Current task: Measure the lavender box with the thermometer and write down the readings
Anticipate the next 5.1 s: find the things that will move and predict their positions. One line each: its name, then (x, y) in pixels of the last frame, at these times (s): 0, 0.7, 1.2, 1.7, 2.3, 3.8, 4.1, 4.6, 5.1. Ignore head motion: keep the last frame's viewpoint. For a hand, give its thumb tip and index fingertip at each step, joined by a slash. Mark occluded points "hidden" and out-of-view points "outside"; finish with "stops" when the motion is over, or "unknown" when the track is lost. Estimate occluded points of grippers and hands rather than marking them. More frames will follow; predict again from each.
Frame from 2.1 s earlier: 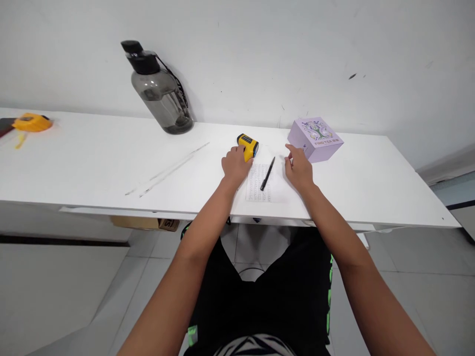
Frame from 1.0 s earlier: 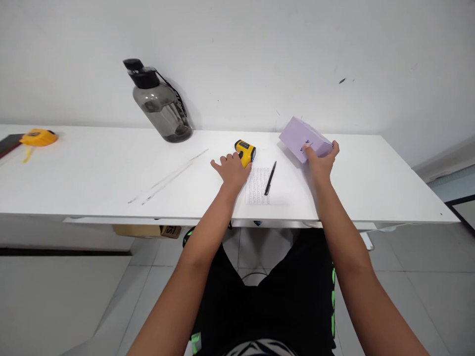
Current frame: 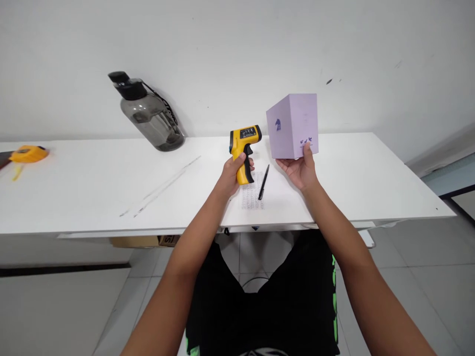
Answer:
yellow infrared thermometer: (243, 148) (249, 153) (246, 152) (246, 153) (246, 154) (247, 155) (245, 153) (241, 149) (231, 152)
lavender box: (292, 127) (281, 133) (279, 135) (279, 135) (279, 135) (279, 135) (278, 135) (280, 132) (293, 132)
left hand: (245, 151)/(250, 155) (256, 161)/(254, 159) (253, 159)/(254, 158) (254, 161)/(254, 161) (256, 163)/(255, 162) (255, 163)/(256, 159) (252, 160)/(255, 155) (248, 157)/(249, 152) (240, 159)/(229, 155)
right hand: (308, 141)/(292, 139) (293, 146)/(283, 145) (290, 148)/(282, 144) (290, 149)/(281, 145) (290, 148)/(282, 144) (289, 148)/(282, 145) (289, 149)/(282, 145) (285, 151)/(288, 142) (284, 156)/(317, 132)

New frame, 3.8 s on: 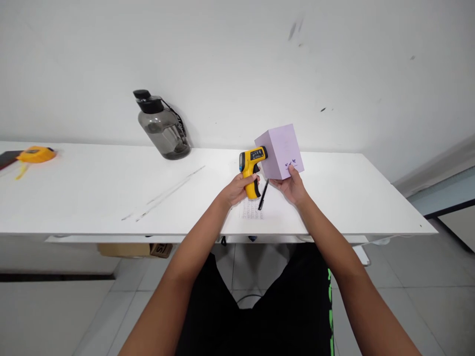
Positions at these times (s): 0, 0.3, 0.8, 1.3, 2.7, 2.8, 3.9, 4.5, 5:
yellow infrared thermometer: (251, 167) (249, 166) (246, 161) (235, 163) (231, 174) stops
lavender box: (280, 151) (279, 151) (281, 149) (292, 150) (288, 159) stops
black pen: (263, 195) (263, 195) (263, 195) (263, 195) (263, 195) (263, 195) (264, 198) (287, 192) (284, 191)
left hand: (258, 175)/(259, 171) (256, 172)/(258, 167) (252, 169)/(253, 164) (243, 171)/(233, 166) (256, 184)/(257, 184) (256, 184)/(257, 184) (258, 183)/(258, 183) stops
right hand: (289, 163)/(282, 160) (288, 164)/(282, 160) (285, 166)/(287, 158) (284, 170)/(313, 151) (269, 190)/(257, 191) (268, 191)/(257, 191) (264, 197)/(265, 187) (266, 189)/(268, 200) (263, 192)/(268, 202)

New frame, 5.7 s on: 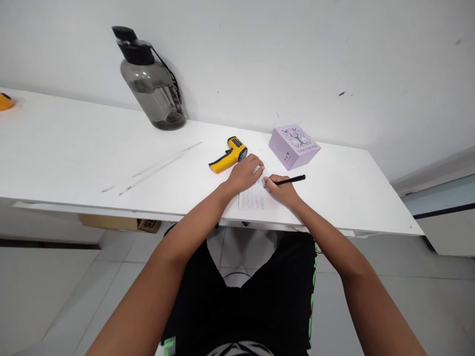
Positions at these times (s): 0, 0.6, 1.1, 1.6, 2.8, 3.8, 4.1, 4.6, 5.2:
black pen: (288, 180) (289, 180) (290, 178) (292, 178) (285, 180) (295, 173) (296, 174) (294, 170) (283, 183)
left hand: (262, 168)/(263, 169) (262, 168)/(264, 169) (263, 168)/(265, 169) (264, 169)/(265, 170) (265, 170)/(264, 172) (265, 169)/(264, 169) (264, 168)/(264, 168) (234, 157)/(228, 154) (237, 161)/(229, 152)
right hand: (264, 178)/(268, 190) (265, 179)/(268, 190) (265, 179)/(269, 190) (266, 177)/(269, 188) (264, 178)/(270, 190) (270, 175)/(274, 186) (271, 173)/(274, 185) (272, 169)/(275, 181) (273, 173)/(265, 174)

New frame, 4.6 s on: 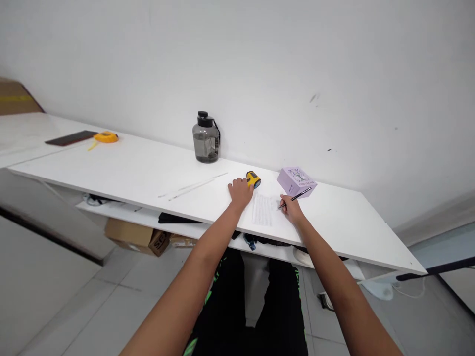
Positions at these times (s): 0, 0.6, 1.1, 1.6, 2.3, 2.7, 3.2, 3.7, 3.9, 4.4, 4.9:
yellow infrared thermometer: (252, 180) (252, 180) (253, 181) (253, 176) (260, 174) (259, 173) stops
lavender box: (296, 182) (296, 182) (296, 182) (292, 182) (294, 170) (281, 166) stops
black pen: (296, 197) (287, 206) (268, 204) stops
left hand: (251, 184)/(246, 182) (252, 187)/(247, 181) (252, 188)/(247, 182) (251, 186)/(247, 172) (265, 169)/(263, 174) (262, 169)/(266, 172) (261, 170)/(264, 173) stops
right hand: (279, 195)/(281, 204) (280, 196)/(274, 198) (280, 201)/(278, 189) (288, 187)/(313, 178) (302, 175)/(292, 176) (290, 173)/(283, 172) stops

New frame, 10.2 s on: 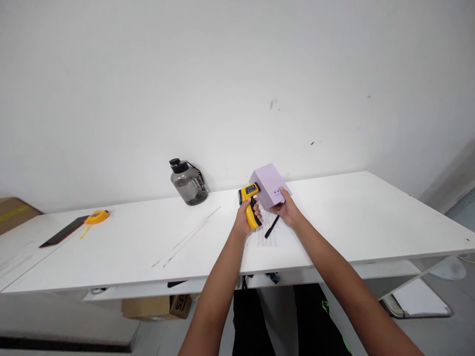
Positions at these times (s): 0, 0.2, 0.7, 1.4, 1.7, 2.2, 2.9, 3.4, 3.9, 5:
yellow infrared thermometer: (249, 202) (249, 202) (249, 201) (249, 207) (250, 210) (242, 209) (232, 215) (232, 211) (236, 211) (227, 218)
lavender box: (270, 186) (270, 185) (271, 186) (266, 184) (265, 186) (282, 182) (295, 188) stops
black pen: (272, 226) (272, 226) (272, 226) (272, 226) (272, 226) (272, 226) (272, 226) (272, 226) (278, 222) (280, 199)
left hand: (252, 197)/(256, 199) (253, 197)/(256, 200) (253, 197)/(256, 200) (253, 197)/(256, 201) (252, 196)/(255, 203) (249, 201)/(249, 207) (239, 223)/(228, 218) (239, 220)/(229, 214) (240, 218)/(232, 207) (266, 209)/(261, 196)
right hand: (280, 187)/(275, 192) (280, 187)/(276, 192) (280, 187)/(276, 191) (270, 200)/(286, 182) (266, 203)/(281, 184) (278, 193)/(295, 180) (285, 195)/(300, 185) (277, 196)/(276, 182) (287, 216)/(278, 216) (288, 207)/(285, 206)

